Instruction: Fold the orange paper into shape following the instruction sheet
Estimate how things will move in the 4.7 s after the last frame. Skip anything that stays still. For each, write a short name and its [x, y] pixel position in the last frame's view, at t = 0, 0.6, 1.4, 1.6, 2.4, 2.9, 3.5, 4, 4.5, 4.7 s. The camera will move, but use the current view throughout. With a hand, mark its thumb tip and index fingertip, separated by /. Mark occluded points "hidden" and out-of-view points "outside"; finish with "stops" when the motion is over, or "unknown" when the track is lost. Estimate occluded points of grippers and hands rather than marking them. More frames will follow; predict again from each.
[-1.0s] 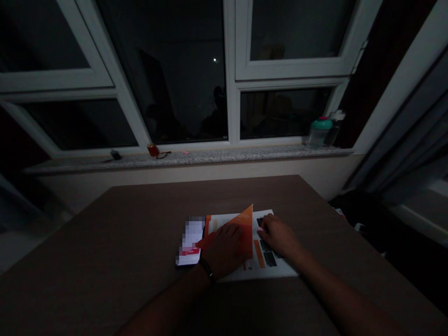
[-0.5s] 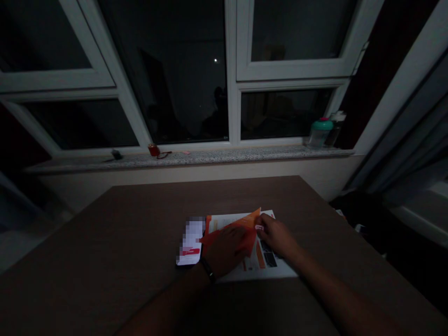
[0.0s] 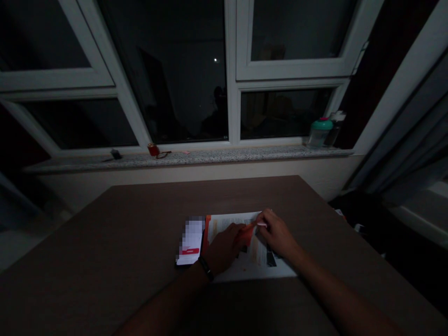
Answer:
left hand: [245, 239]/[248, 228] [253, 258]/[251, 230] [242, 244]/[248, 231] [247, 255]/[249, 231] [246, 253]/[247, 232] [246, 253]/[247, 233] [244, 242]/[247, 229] [240, 231]/[241, 229] [242, 235]/[244, 232] [242, 237]/[246, 236]
right hand: [263, 227]/[259, 226] [258, 232]/[254, 233] [253, 229]/[246, 228] [253, 227]/[247, 224] [254, 232]/[249, 234] [255, 231]/[248, 233] [251, 247]/[244, 228] [254, 239]/[248, 228] [255, 229]/[252, 221] [256, 229]/[252, 223]

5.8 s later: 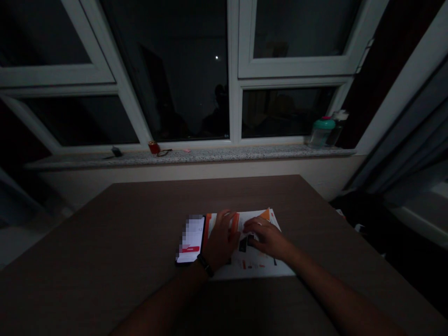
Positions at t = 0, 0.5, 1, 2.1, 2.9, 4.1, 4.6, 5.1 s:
orange and white printed folding paper: [244, 234] [244, 234] [241, 232] [238, 237] [235, 240] [235, 240] [241, 241] [240, 238]
left hand: [237, 232]/[238, 215] [237, 238]/[244, 229] [227, 231]/[236, 219] [238, 238]/[237, 236] [238, 242]/[243, 234] [243, 245]/[245, 233] [245, 253]/[251, 237] [245, 255]/[254, 234]
right hand: [252, 239]/[244, 234] [254, 236]/[246, 230] [254, 244]/[243, 230] [255, 233]/[250, 228] [258, 230]/[253, 223] [262, 222]/[256, 217] [259, 225]/[253, 220] [253, 229]/[249, 226]

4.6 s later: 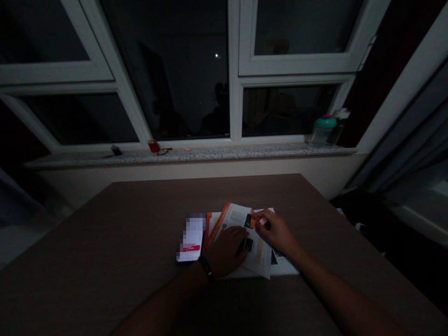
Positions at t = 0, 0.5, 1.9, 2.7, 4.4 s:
orange and white printed folding paper: [242, 240] [240, 237] [238, 230] [240, 228] [242, 228]
left hand: [245, 252]/[251, 236] [245, 254]/[254, 233] [240, 243]/[247, 231] [241, 247]/[248, 233] unknown
right hand: [259, 224]/[254, 219] [254, 228]/[249, 225] [256, 237]/[247, 226] [256, 238]/[248, 230] [253, 238]/[248, 238]

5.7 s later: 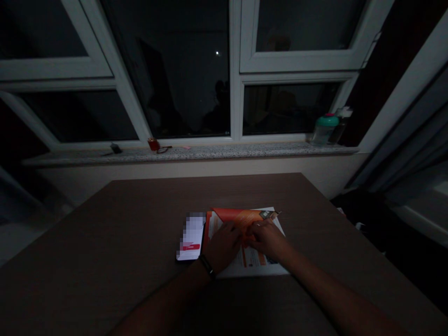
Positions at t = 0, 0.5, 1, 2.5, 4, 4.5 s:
orange and white printed folding paper: [243, 229] [243, 229] [243, 229] [241, 217] [237, 243] [243, 237]
left hand: [241, 239]/[243, 239] [238, 239]/[242, 239] [237, 239]/[241, 239] [241, 243]/[244, 243] [234, 238]/[232, 234] [245, 247]/[245, 241]
right hand: [247, 240]/[248, 237] [246, 241]/[248, 238] [247, 240]/[248, 236] [250, 248]/[247, 240] [264, 222]/[261, 215] [262, 224]/[251, 215]

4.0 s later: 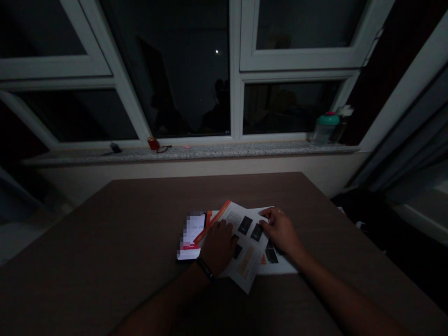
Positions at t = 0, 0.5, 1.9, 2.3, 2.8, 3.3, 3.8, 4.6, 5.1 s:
orange and white printed folding paper: [237, 243] [243, 237] [244, 228] stops
left hand: [235, 237]/[233, 234] [246, 246]/[246, 240] [239, 240]/[239, 241] [237, 239]/[237, 241] [238, 242]/[238, 240] [240, 243]/[240, 241] [239, 245]/[246, 233] [240, 246]/[245, 236] [241, 246]/[246, 237]
right hand: [265, 221]/[262, 215] [262, 224]/[252, 215] [256, 242]/[247, 243] [255, 242]/[248, 242] [253, 240]/[244, 232] [252, 245]/[245, 233] stops

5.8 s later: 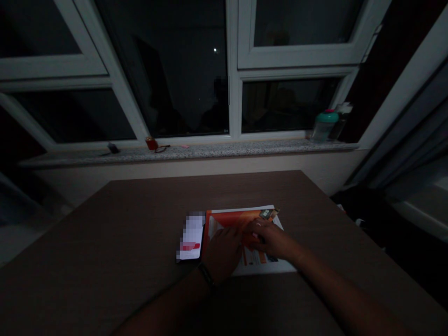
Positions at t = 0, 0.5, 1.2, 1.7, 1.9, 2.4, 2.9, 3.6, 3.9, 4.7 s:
left hand: [241, 246]/[245, 237] [240, 245]/[245, 239] [243, 247]/[246, 240] [247, 252]/[252, 235] [248, 253]/[251, 234] [250, 253]/[251, 238] [247, 242]/[246, 238] stops
right hand: [253, 245]/[245, 235] [254, 245]/[245, 235] [252, 243]/[245, 233] [250, 237]/[242, 226] [249, 234]/[242, 222] [248, 231]/[242, 221] [254, 232]/[250, 228] [257, 222]/[247, 219] [256, 225]/[250, 220] [252, 226]/[245, 215]

